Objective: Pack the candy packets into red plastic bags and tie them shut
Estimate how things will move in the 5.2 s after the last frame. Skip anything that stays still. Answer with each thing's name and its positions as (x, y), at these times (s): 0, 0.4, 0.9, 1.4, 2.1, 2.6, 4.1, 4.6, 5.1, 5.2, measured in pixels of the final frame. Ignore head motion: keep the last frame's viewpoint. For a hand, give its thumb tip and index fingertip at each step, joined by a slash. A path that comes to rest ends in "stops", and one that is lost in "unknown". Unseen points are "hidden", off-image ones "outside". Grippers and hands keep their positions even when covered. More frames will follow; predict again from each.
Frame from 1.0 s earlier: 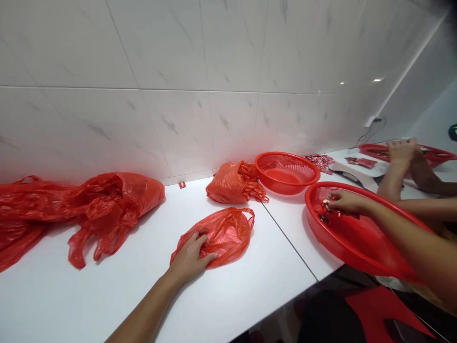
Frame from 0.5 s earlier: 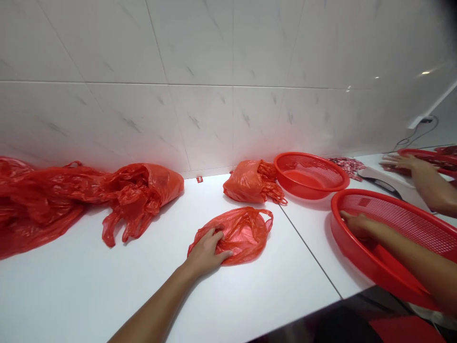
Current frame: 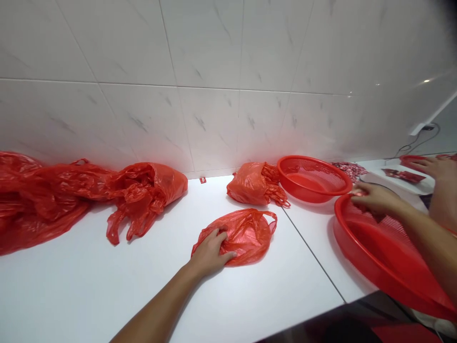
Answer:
bunch of candy packets: (284, 223) (247, 224) (247, 230) (239, 234) (240, 238) (238, 239) (244, 234) (236, 244) stops
left hand: (234, 252)/(230, 242) (231, 258)/(231, 242) (228, 245)/(228, 232) (221, 240)/(222, 223) (229, 243)/(228, 249) (226, 240)/(229, 235) (238, 250)/(237, 254) (230, 240)/(233, 226) (233, 243)/(240, 236) (229, 241)/(237, 234)

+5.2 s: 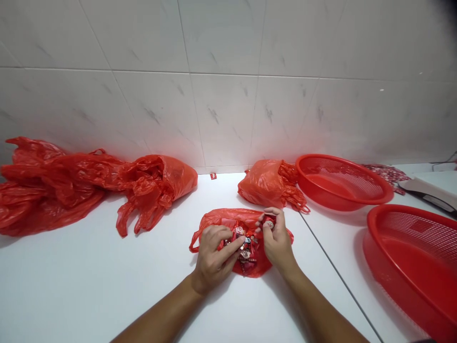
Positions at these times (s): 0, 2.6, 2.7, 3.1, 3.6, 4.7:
red plastic bag: (239, 240) (228, 253) (226, 253) (248, 217) (233, 214) (237, 219)
right hand: (261, 223)/(262, 213) (238, 179)/(249, 154) (239, 178)/(254, 151) (246, 172)/(276, 141) (230, 206)/(225, 171) (248, 181)/(244, 198)

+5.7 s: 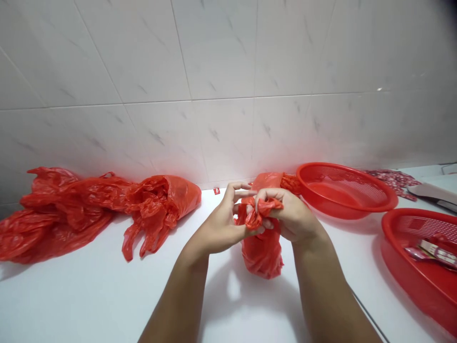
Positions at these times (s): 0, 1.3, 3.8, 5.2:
red plastic bag: (261, 242) (243, 208) hidden hidden
left hand: (264, 229)/(253, 194) (210, 191)/(210, 195) unknown
right hand: (255, 209)/(261, 214) (304, 182)/(305, 188) (237, 224)/(239, 228) unknown

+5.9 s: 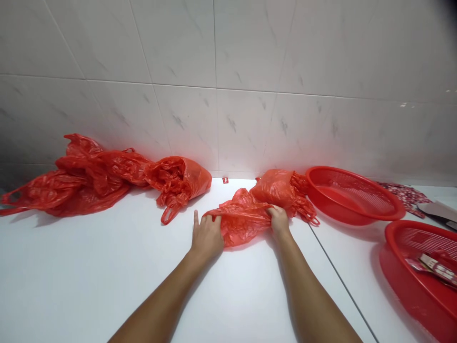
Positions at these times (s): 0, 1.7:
red plastic bag: (240, 220) (251, 244)
left hand: (217, 232)/(222, 220) (252, 251)/(245, 228)
right hand: (267, 208)/(268, 214) (259, 270)/(255, 226)

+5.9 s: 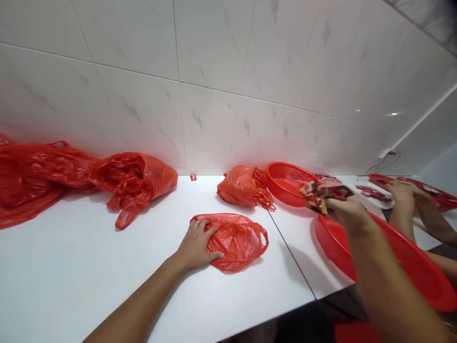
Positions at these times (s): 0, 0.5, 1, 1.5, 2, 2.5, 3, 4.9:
bunch of candy packets: hidden (241, 225) (235, 228) (242, 218) (237, 222) (228, 234) (238, 223) (229, 227)
left hand: (221, 256)/(219, 228) (218, 239)/(212, 225) (211, 232)/(219, 230) (201, 232)/(213, 220) (215, 232)/(218, 219) (219, 235)/(225, 225) (211, 230)/(216, 228) (214, 227)/(215, 224)

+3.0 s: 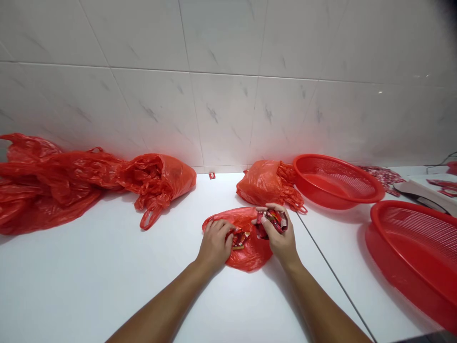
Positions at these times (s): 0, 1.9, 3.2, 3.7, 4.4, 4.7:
red plastic bag: (244, 238) (244, 238) (244, 238) (242, 233) (232, 228) (228, 229)
bunch of candy packets: (261, 228) (250, 231) (242, 233) (241, 234) (243, 227) (233, 231)
left hand: (230, 233)/(236, 232) (234, 230)/(234, 226) (220, 225)/(219, 214) (208, 230)/(212, 215) (196, 208)/(191, 204) unknown

